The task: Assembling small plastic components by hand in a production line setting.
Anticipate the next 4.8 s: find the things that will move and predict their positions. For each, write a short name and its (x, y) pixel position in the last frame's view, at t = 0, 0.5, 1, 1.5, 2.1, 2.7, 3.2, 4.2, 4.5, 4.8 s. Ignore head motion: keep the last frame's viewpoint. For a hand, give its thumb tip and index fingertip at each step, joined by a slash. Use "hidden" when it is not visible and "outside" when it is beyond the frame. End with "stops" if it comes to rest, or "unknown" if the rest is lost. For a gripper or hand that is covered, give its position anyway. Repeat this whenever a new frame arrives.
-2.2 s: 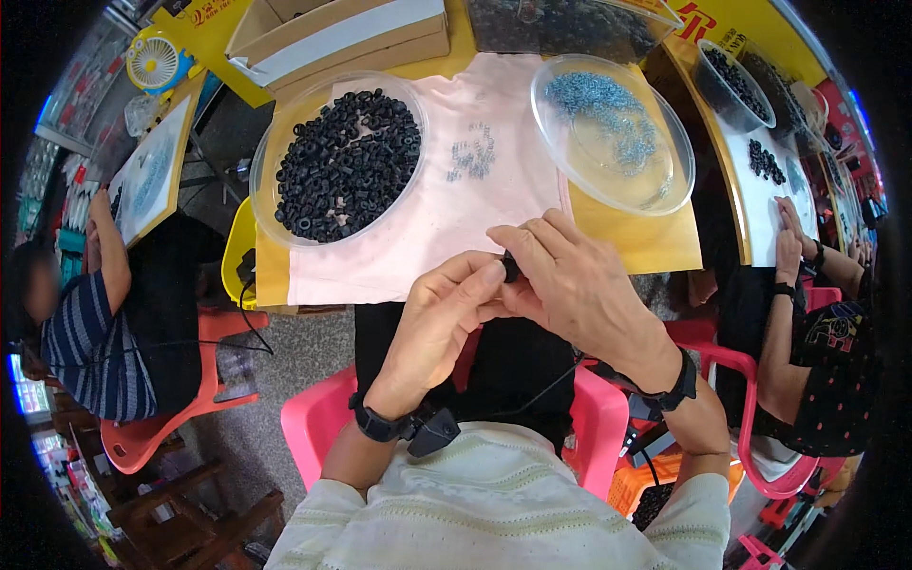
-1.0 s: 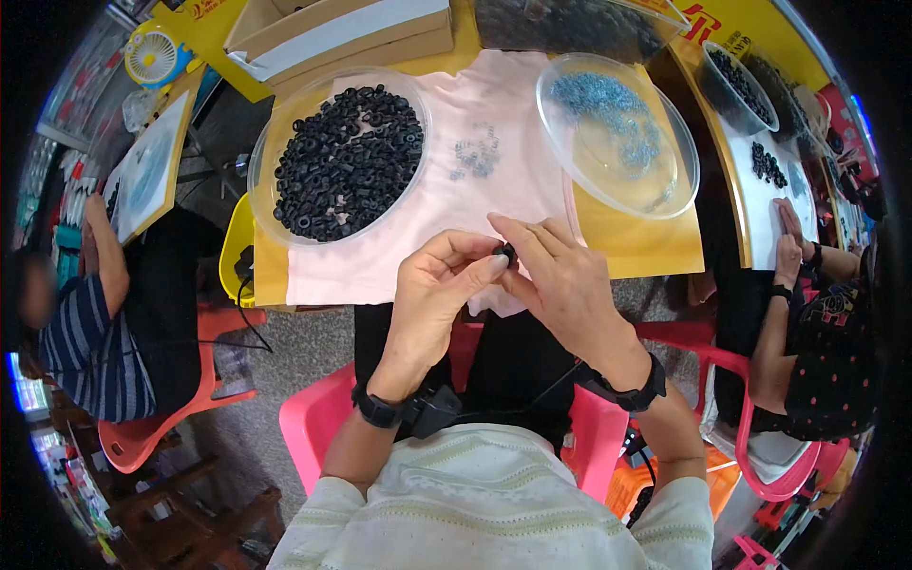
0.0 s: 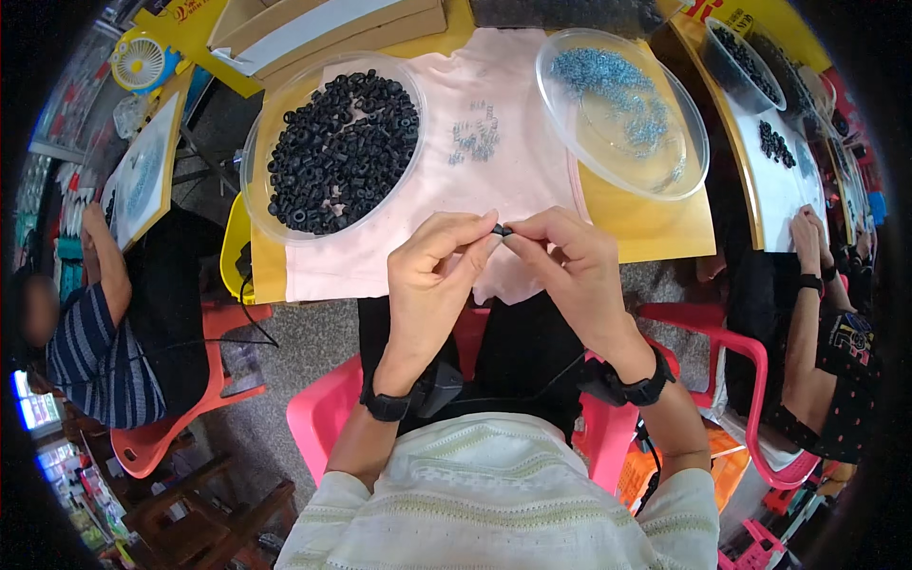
black plastic cap: (500, 231) (507, 243) hidden hidden hidden hidden (536, 224) hidden hidden hidden
left hand: (489, 243)/(493, 215) (506, 257)/(484, 190) (461, 255)/(444, 194) (579, 272)/(576, 237) (575, 282)/(575, 250) (510, 256)/(495, 190) (531, 243)/(524, 192) (287, 178)/(278, 155) (295, 176)/(284, 138) (302, 171)/(296, 127)
right hand: (515, 248)/(517, 239) (516, 228)/(518, 181) (466, 227)/(461, 168) (473, 222)/(448, 173) (515, 229)/(463, 201) (510, 196)/(508, 138) (548, 165)/(518, 101) outside (425, 59)/(417, 30) (396, 115)/(383, 97)

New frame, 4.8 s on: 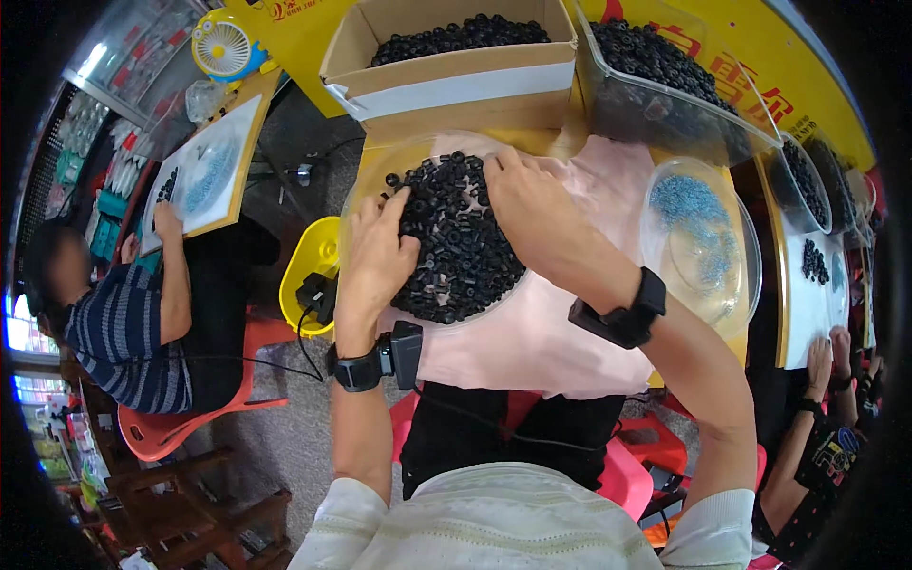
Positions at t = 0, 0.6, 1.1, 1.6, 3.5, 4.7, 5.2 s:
black plastic cap: hidden hidden (474, 251) (551, 351) (581, 375) hidden hidden
small metal spring: hidden hidden hidden hidden (606, 379) (597, 319) (599, 316)
left hand: (402, 239)/(402, 190) (449, 253)/(455, 217) (449, 276)/(453, 250) (539, 364)/(554, 332) (571, 385)/(572, 360) (583, 324)/(587, 310) (567, 303)/(572, 289)
right hand: (508, 212)/(498, 188) (488, 225)/(471, 206) (489, 261)/(484, 246) (562, 357)/(558, 309) (621, 381)/(619, 360) (609, 320)/(599, 318) (606, 326)/(608, 317)

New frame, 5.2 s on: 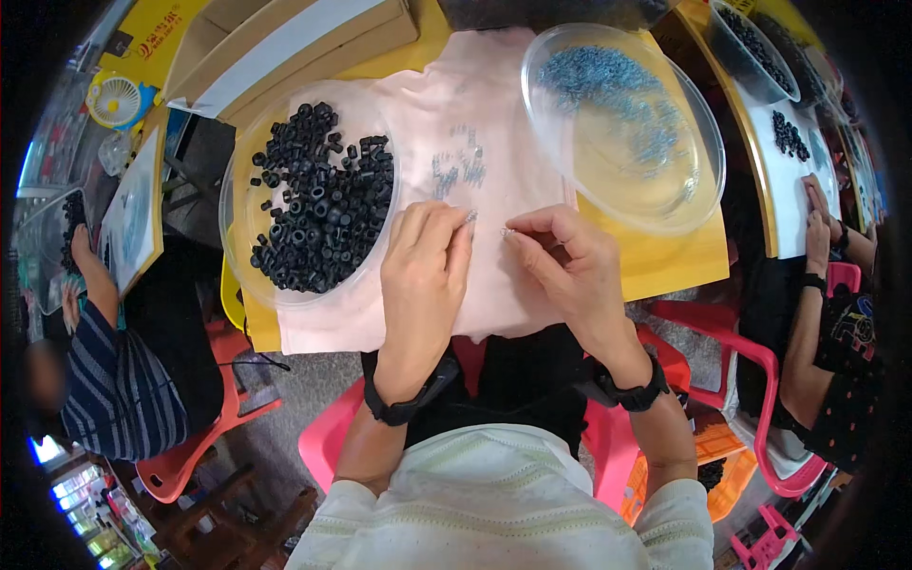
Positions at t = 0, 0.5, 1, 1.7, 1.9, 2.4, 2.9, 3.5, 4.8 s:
black plastic cap: hidden (451, 263) (438, 305) (437, 432) (408, 441) (374, 377) (400, 331) (387, 320) (467, 321)
small metal spring: (506, 232) (506, 231) (515, 271) (436, 444) (419, 426) (378, 377) (403, 331) (393, 318) hidden
black plastic insert: hidden hidden hidden hidden hidden hidden hidden (387, 230) (473, 319)
left hand: (460, 227)/(460, 208) (445, 276)/(446, 250) (432, 323)/(433, 297) (424, 444)/(422, 419) (402, 440)/(405, 420) (367, 385)/(375, 365) (394, 347)/(395, 321) (384, 340)/(381, 313) (445, 330)/(457, 309)
right hand: (517, 242)/(519, 231) (520, 239)/(518, 225) (524, 278)/(526, 262) (460, 461)/(440, 469) (450, 455)/(403, 466) (387, 225)/(379, 206) (401, 129)/(402, 133) (397, 234)/(394, 213) (489, 329)/(475, 305)

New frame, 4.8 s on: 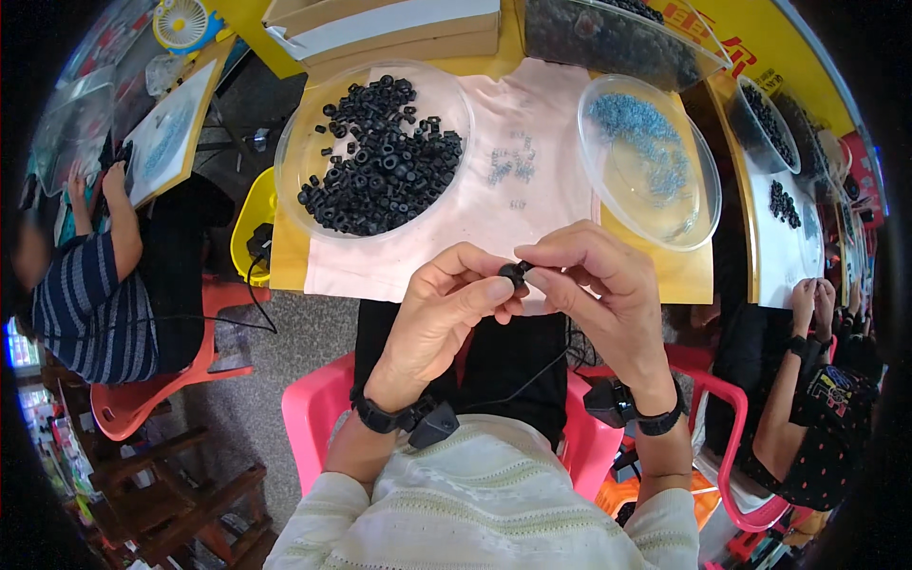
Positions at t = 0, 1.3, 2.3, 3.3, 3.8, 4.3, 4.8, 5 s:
black plastic cap: (512, 275) (539, 265) (547, 271) (553, 281) (547, 287) (535, 287) (539, 300) (539, 303)
black plastic insert: (524, 266) (550, 253) (554, 267) (560, 275) (555, 289) (540, 282) hidden hidden
left hand: (493, 278)/(503, 264) (517, 263)/(525, 260) (527, 269)/(542, 257) (536, 280)/(550, 267) (532, 280)/(547, 271) (518, 279)/(532, 276) (529, 296)/(540, 289) (524, 293)/(536, 286)
right hand: (535, 278)/(530, 254) (550, 283)/(558, 240) (552, 284)/(561, 251) (553, 300)/(564, 262) (545, 306)/(554, 268) (541, 304)/(551, 270) (539, 316)/(552, 288) (537, 318)/(549, 285)

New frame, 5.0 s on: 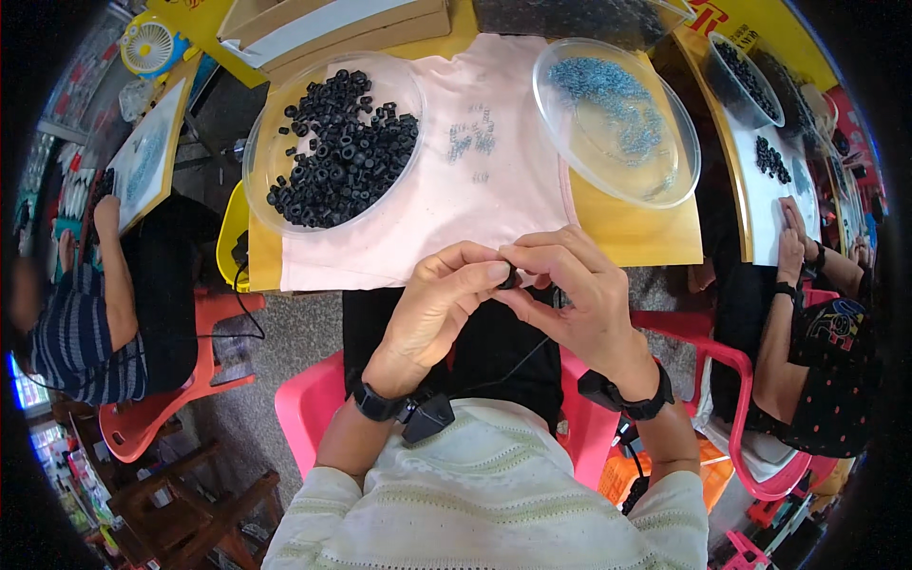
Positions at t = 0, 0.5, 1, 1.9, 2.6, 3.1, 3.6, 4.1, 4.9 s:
black plastic cap: (507, 275) (520, 285) (521, 290) outside hidden hidden hidden hidden hidden
black plastic cap: hidden hidden hidden hidden hidden hidden hidden (476, 198) (520, 208)
left hand: (491, 267)/(503, 258) (502, 271)/(512, 265) (507, 276)/(519, 289) (280, 166)/(294, 164) (355, 162)/(351, 146) (353, 160)/(348, 149) (339, 150)/(342, 133) (459, 205)/(472, 176) (517, 213)/(517, 195)
right hand: (508, 291)/(513, 255) (507, 298)/(494, 224) (508, 296)/(511, 258) outside (506, 184)/(499, 169) (503, 187)/(500, 179) (521, 203)/(519, 192) (549, 196)/(544, 186) (584, 194)/(579, 187)

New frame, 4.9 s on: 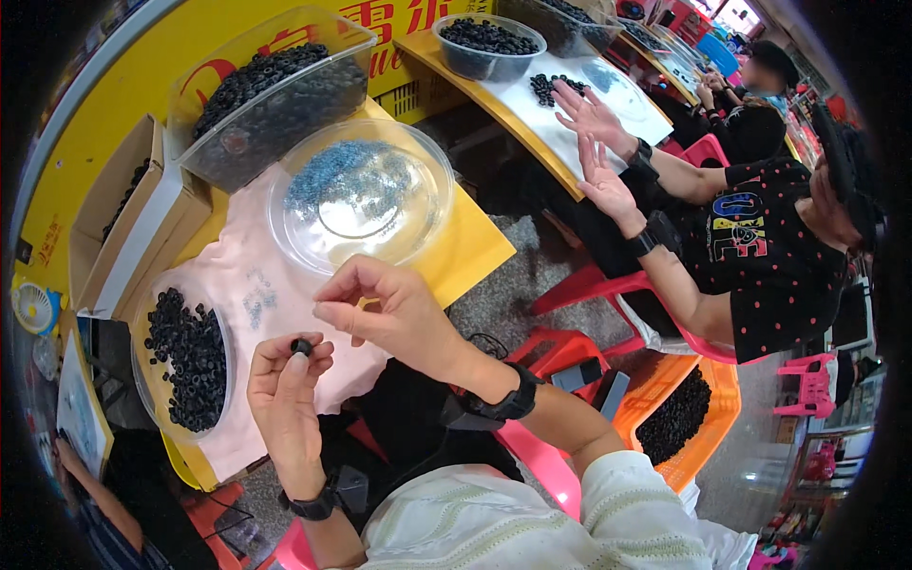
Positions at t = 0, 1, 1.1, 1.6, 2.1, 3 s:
black plastic cap: (301, 348) (328, 332) (326, 336) (301, 346) (280, 358) (291, 359)
small metal spring: hidden (333, 333) (327, 335) (303, 343) (281, 358) hidden
left hand: (298, 355)/(294, 339) (328, 347)/(325, 324) (325, 346)/(323, 325) (292, 358)/(293, 339) (277, 364)/(279, 351) (285, 367)/(286, 345)
right hand: (323, 313)/(323, 306) (346, 332)/(333, 314) (344, 337)/(331, 321) (500, 170)/(403, 149) (514, 173)/(443, 136) (423, 210)/(381, 168)

